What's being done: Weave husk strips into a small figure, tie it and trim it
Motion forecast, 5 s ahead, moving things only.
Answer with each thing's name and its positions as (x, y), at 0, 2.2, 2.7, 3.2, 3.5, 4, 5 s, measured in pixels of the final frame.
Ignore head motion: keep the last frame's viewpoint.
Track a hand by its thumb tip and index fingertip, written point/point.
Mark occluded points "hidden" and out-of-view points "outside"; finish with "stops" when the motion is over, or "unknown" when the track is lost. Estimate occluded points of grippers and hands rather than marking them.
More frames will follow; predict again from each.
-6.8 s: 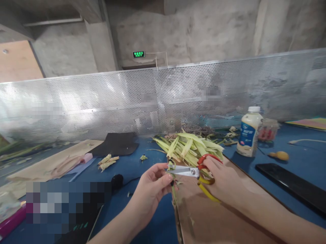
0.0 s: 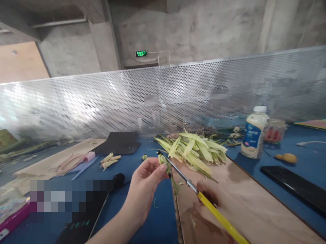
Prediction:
small woven husk figure: (167, 167) (167, 169) (167, 167) (155, 159) (150, 161) (152, 161) (156, 163)
red and yellow handled scissors: hidden (198, 192) (198, 190) (198, 188) (198, 187) (198, 181) (196, 181)
left hand: (165, 164)/(164, 166) (169, 168)/(166, 169) (168, 167)/(163, 168) (154, 157)/(153, 158) (149, 155)/(147, 158) (152, 157)/(150, 159) (153, 159)/(153, 161)

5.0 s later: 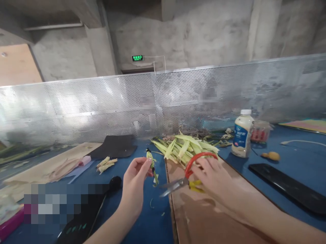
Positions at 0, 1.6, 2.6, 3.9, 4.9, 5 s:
red and yellow handled scissors: (190, 180) (218, 176) stops
left hand: (149, 160)/(149, 162) (155, 162)/(155, 168) (151, 158)/(150, 161) stops
right hand: (203, 173)/(194, 169) (177, 213)/(170, 188) (174, 199)/(165, 196) (204, 236)/(198, 238) unknown

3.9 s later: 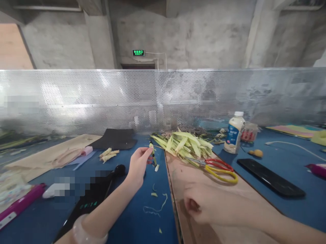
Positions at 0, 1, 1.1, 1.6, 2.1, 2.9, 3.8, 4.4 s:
small woven husk figure: (153, 155) (152, 156) (153, 156) (157, 157) (161, 155) (171, 162) (170, 167) (170, 168)
left hand: (153, 147)/(151, 151) (152, 147)/(150, 150) (153, 148)/(152, 151) (157, 150)/(157, 152) (161, 154)/(161, 154) (173, 166)/(171, 164) (172, 161)/(174, 169) (172, 161)/(174, 165)

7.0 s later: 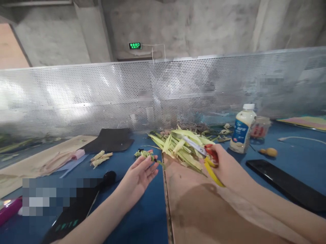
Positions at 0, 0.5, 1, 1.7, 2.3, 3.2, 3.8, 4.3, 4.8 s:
red and yellow handled scissors: hidden (188, 187) (189, 181) stops
left hand: (151, 158)/(150, 153) (146, 154)/(147, 148) (144, 155)/(145, 147) (145, 155)/(144, 147) (146, 157)/(143, 149) (146, 156)/(144, 148) stops

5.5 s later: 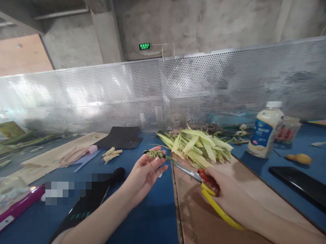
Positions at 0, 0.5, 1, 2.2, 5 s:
right hand: (203, 188)/(201, 182) (203, 184)/(203, 183) (203, 186)/(206, 185) (204, 176)/(200, 179) unknown

